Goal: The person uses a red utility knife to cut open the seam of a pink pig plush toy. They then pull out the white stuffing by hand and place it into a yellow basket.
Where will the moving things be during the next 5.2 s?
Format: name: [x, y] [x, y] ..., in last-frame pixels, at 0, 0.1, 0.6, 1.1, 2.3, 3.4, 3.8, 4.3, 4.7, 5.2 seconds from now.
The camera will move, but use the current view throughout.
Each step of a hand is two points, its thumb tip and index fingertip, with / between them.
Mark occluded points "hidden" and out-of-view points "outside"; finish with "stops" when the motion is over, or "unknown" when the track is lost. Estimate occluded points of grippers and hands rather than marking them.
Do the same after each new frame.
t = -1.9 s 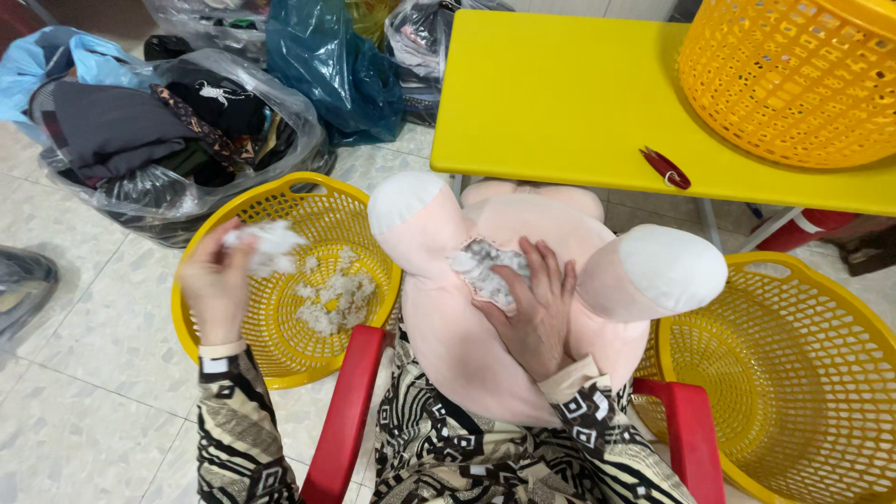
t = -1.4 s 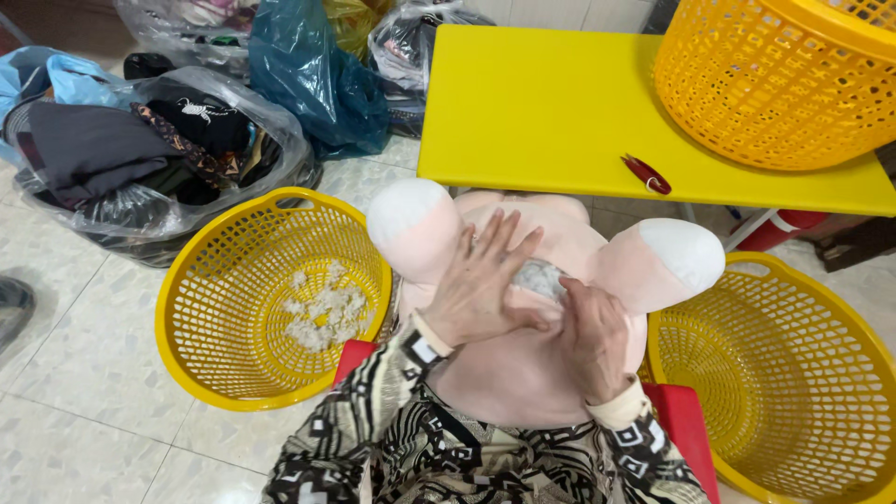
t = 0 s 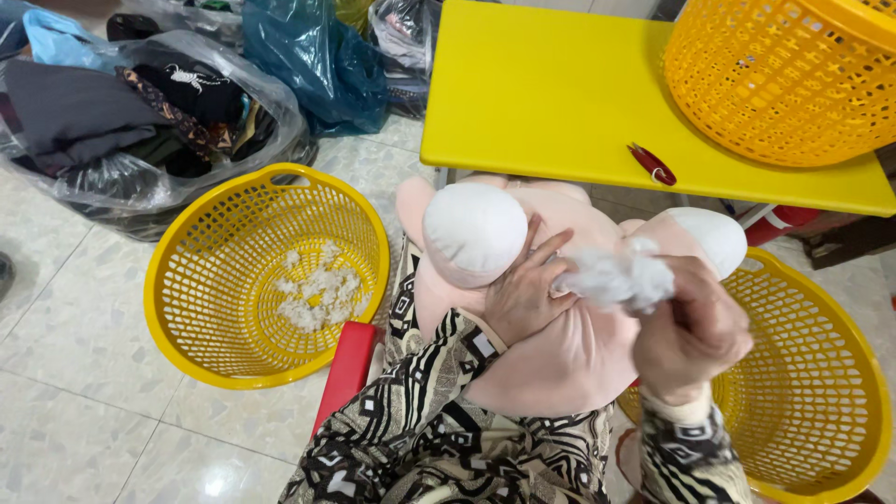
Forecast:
pink pig plush toy: [554, 294] [557, 292] [540, 293] [543, 299] [547, 288] [536, 296] [545, 294] [541, 292] [556, 289] [526, 296]
white stuffing clump: [616, 277] [501, 295] hidden hidden hidden hidden hidden hidden hidden hidden
white stuffing clump: hidden hidden hidden hidden hidden hidden [561, 276] [600, 274] [396, 278] hidden
left hand: [572, 300]/[571, 277] [573, 304]/[573, 274] [571, 317]/[555, 255] [572, 337]/[539, 230] [532, 286]/[494, 224] [570, 334]/[519, 233] [574, 308]/[560, 236] [557, 288]/[554, 270] [568, 298]/[553, 248] [506, 255]/[467, 193]
right hand: [606, 288]/[610, 274] [492, 303]/[497, 273] [532, 256]/[529, 249] [563, 290]/[567, 277] [424, 279]/[405, 254] [561, 280]/[557, 265] [572, 282]/[560, 269] [640, 290]/[624, 275] [430, 282]/[404, 266] [532, 284]/[589, 233]

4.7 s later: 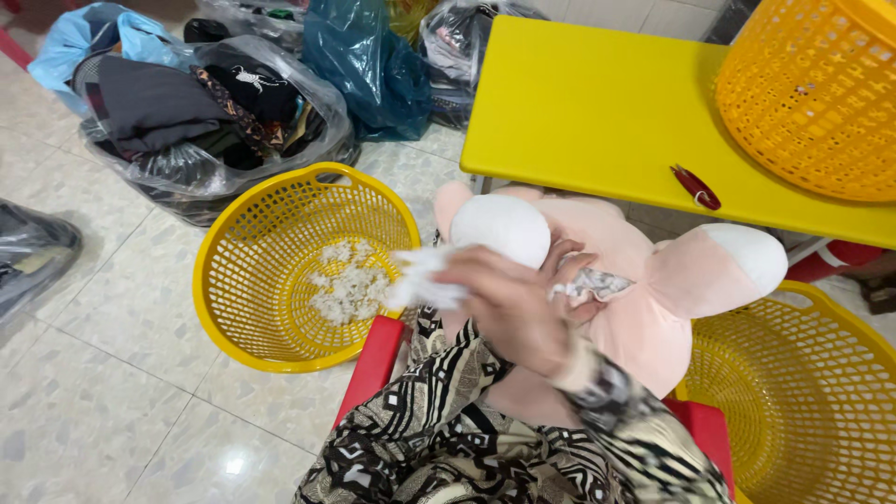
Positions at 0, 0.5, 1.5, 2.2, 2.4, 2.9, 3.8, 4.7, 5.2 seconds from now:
pink pig plush toy: [580, 305] [549, 309] [562, 312] stops
white stuffing clump: hidden hidden [539, 272] [540, 293] [516, 293] hidden hidden hidden hidden
left hand: [591, 316]/[580, 264] [532, 267]/[498, 203] [523, 268]/[535, 260] [538, 317]/[549, 299] [491, 299]/[506, 290] [343, 276]/[318, 239] [526, 290]/[534, 261] [430, 236]/[436, 223] [356, 259]/[347, 253]
right hand: [457, 286]/[433, 268] [556, 298]/[617, 251] [515, 313]/[584, 246] [530, 297]/[536, 256] [535, 300]/[531, 281] [519, 304]/[541, 269] [519, 313]/[578, 257] [521, 304]/[527, 292] [517, 307]/[532, 289]

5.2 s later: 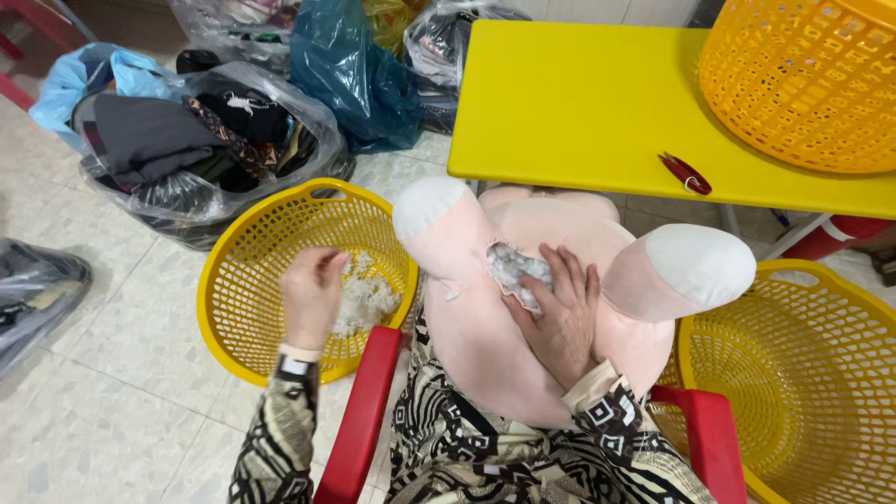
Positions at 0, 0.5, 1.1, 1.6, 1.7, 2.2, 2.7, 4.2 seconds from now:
white stuffing clump: hidden hidden [443, 271] [387, 254] [409, 278] [411, 286] [304, 244] hidden
left hand: [345, 257]/[336, 251] [489, 289]/[491, 272] [409, 259]/[412, 251] [352, 283]/[293, 208] [411, 274]/[354, 194] [416, 283]/[407, 262] [328, 254]/[295, 224] [571, 321]/[533, 225]
right hand: [507, 299]/[522, 280] [507, 299]/[554, 247] [496, 304]/[551, 242] [500, 308]/[547, 247] [500, 306]/[551, 245] [505, 301]/[559, 241] unknown

